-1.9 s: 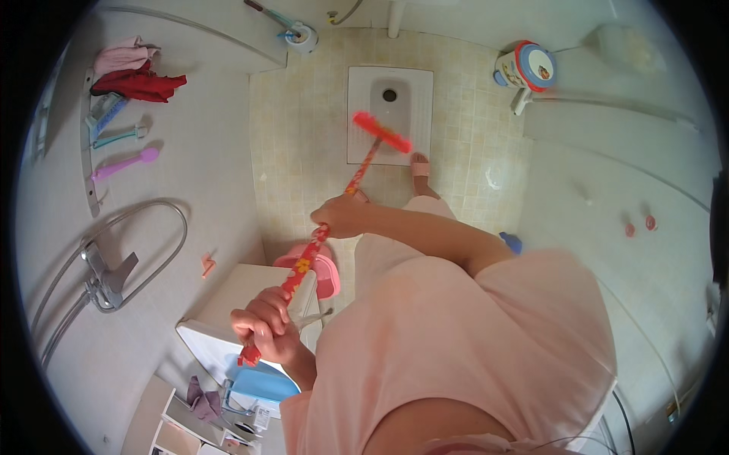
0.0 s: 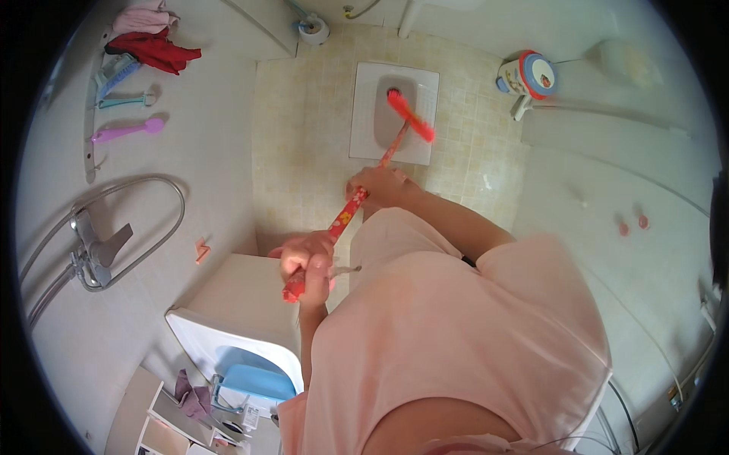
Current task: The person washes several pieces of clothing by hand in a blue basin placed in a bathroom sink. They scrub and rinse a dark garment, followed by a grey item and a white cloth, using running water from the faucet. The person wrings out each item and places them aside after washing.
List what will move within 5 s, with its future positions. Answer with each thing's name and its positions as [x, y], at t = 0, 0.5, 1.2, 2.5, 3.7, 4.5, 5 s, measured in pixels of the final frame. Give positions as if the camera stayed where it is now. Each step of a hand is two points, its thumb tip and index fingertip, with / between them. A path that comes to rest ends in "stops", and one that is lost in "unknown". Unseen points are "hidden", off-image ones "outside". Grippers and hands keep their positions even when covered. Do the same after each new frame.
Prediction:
red long-handled floor squeegee: [363, 193] [344, 207] [230, 56] [197, 87] stops
black garment: hidden hidden hidden [267, 420] [262, 383] [264, 393] [257, 401]
left hand: [318, 252]/[308, 265] [272, 249]/[269, 267] [246, 254]/[234, 250] [384, 354]/[385, 357] [266, 368]/[255, 374] [254, 383]/[254, 375] [282, 374]/[265, 370]
right hand: [351, 200]/[362, 194] [337, 220]/[342, 214] [196, 62]/[219, 60] [267, 381]/[272, 375] [262, 355]/[254, 357] [260, 360]/[253, 361] [257, 379]/[246, 374]

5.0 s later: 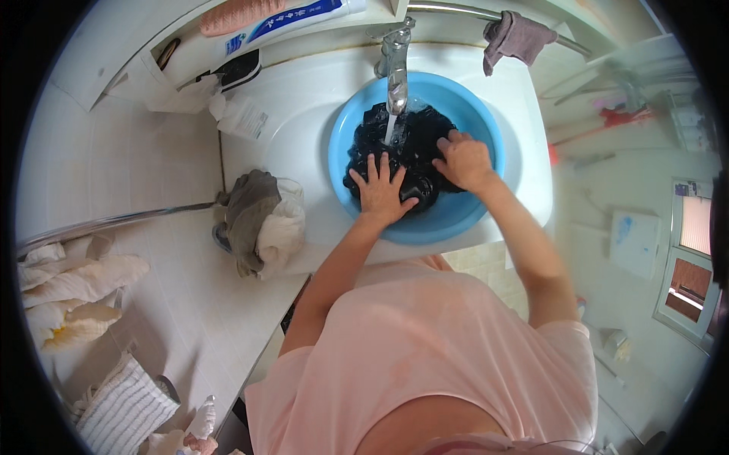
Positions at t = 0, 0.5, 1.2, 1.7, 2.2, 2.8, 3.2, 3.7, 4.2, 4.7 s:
black garment: [401, 157] [399, 158] [401, 154] [399, 145] [400, 154] [410, 168] [411, 163] [444, 173] [406, 146] [398, 167]
left hand: [414, 201]/[401, 168] [383, 170]/[381, 162] [408, 197]/[395, 160] [386, 166]/[382, 144] [379, 169]/[385, 149] [365, 149]/[390, 147] [402, 179]/[403, 171] [430, 230]/[444, 188] [407, 165]/[398, 139] [392, 177]/[380, 147]
right hand: [435, 161]/[439, 142] [397, 158]/[398, 150] [411, 188]/[403, 163] [394, 161]/[389, 147] [416, 182]/[408, 151] [401, 223]/[394, 213] [413, 176]/[416, 163] [423, 160]/[408, 118] [415, 117]/[422, 92] [407, 163]/[397, 148]

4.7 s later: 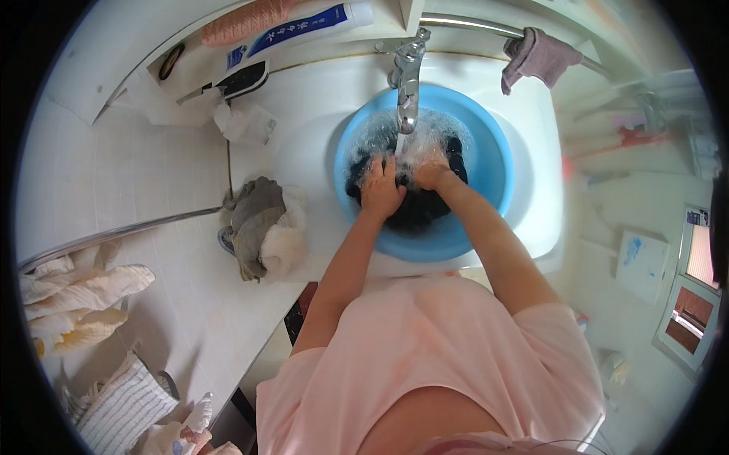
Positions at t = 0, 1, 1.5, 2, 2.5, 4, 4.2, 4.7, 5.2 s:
black garment: [407, 182] [399, 178] [402, 185] [402, 165] [409, 181] [404, 171] stops
left hand: [401, 188]/[391, 157] [411, 206]/[387, 168] [407, 205]/[400, 192] [400, 202]/[383, 147] [409, 207]/[393, 168] [405, 195]/[392, 151] [405, 189]/[386, 148] [403, 209]/[381, 168] [407, 207]/[389, 163]
right hand: [417, 174]/[408, 158] [418, 176]/[406, 151] [423, 197]/[404, 158] [433, 157]/[426, 100] [423, 167]/[404, 153] [415, 173]/[404, 156] [409, 164]/[400, 147] [425, 185]/[408, 163] [417, 172]/[398, 150]

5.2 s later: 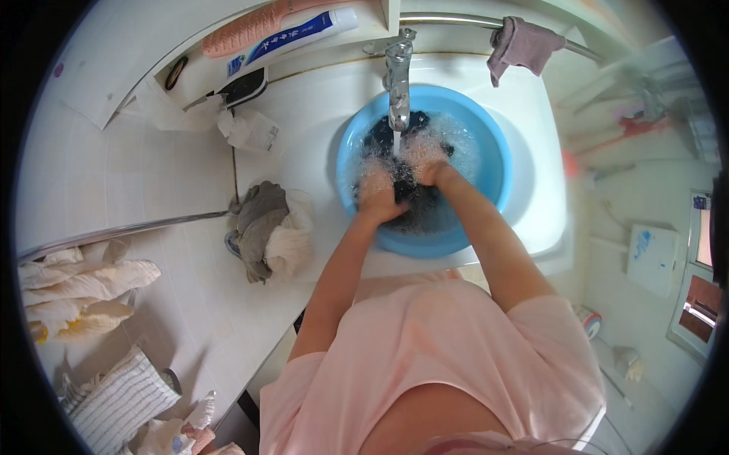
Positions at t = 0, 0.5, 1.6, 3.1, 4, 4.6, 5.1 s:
black garment: [404, 173] [419, 160] [401, 189] [456, 212] [431, 162] [453, 172] [429, 186]
left hand: [408, 208]/[387, 166] [408, 217]/[380, 159] [396, 191]/[384, 167] [405, 164]/[427, 166] [392, 209]/[436, 157] [441, 199]/[445, 199] [421, 212]/[423, 198]
right hand: [415, 173]/[395, 153] [447, 169]/[437, 137] [403, 166]/[388, 149] [527, 261]/[503, 250] [481, 152]/[441, 151] [464, 148]/[436, 132] [415, 157]/[424, 138]

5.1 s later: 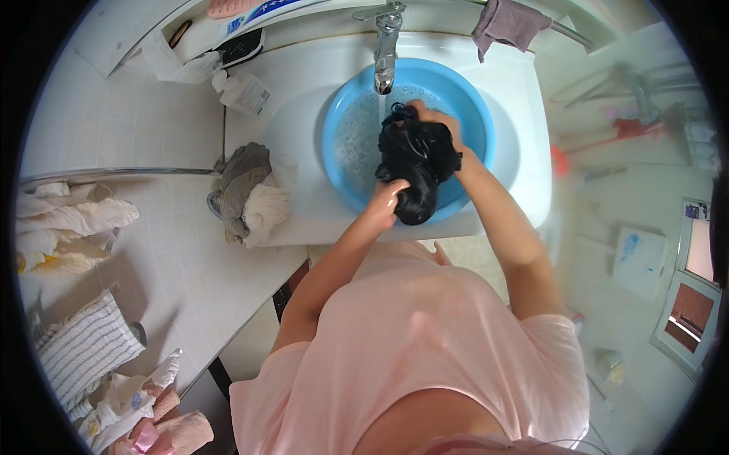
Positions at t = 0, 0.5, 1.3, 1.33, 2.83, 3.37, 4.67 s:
blue plastic basin: [409, 141] [411, 142] [521, 141] [524, 139] [481, 177] [395, 144] [391, 143]
black garment: [416, 162] [293, 176] [325, 168] [330, 169] [481, 196] [481, 196] [388, 176]
left hand: [404, 180]/[407, 168] [285, 185]/[303, 160] [314, 156]/[349, 136] [324, 153]/[360, 134] [390, 141]/[381, 135] [326, 163]/[318, 148] [367, 146]/[362, 137]
right hand: [401, 125]/[412, 108] [480, 140]/[483, 142] [550, 166]/[559, 166] [551, 169]/[562, 170] [548, 225]/[551, 217] [466, 172]/[472, 171] [343, 162]/[345, 152]

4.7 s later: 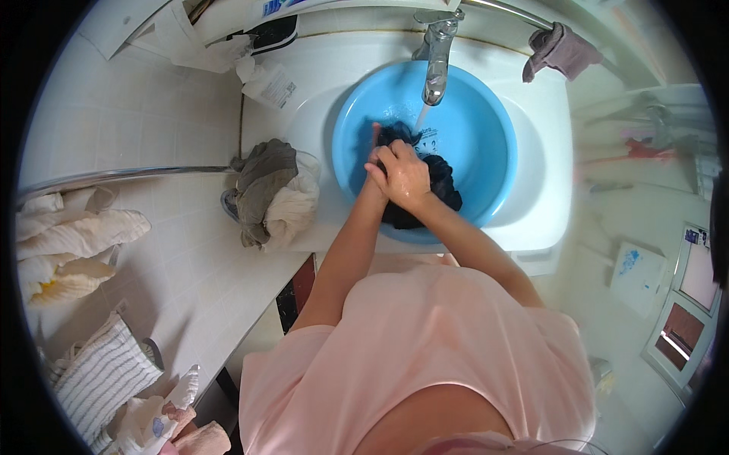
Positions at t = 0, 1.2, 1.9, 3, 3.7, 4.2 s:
black garment: [417, 182] [401, 147] [407, 161] [408, 145] [410, 147] [401, 144]
left hand: [397, 149]/[392, 138] [395, 157]/[369, 145] [386, 154]/[373, 141] [402, 162]/[388, 128] [413, 187]/[394, 140] [396, 151]/[403, 152]
right hand: [377, 166]/[380, 156] [404, 113]/[409, 106] [409, 119]/[422, 110] [401, 165]/[403, 151] [404, 177]/[401, 145] [410, 140]/[414, 124]

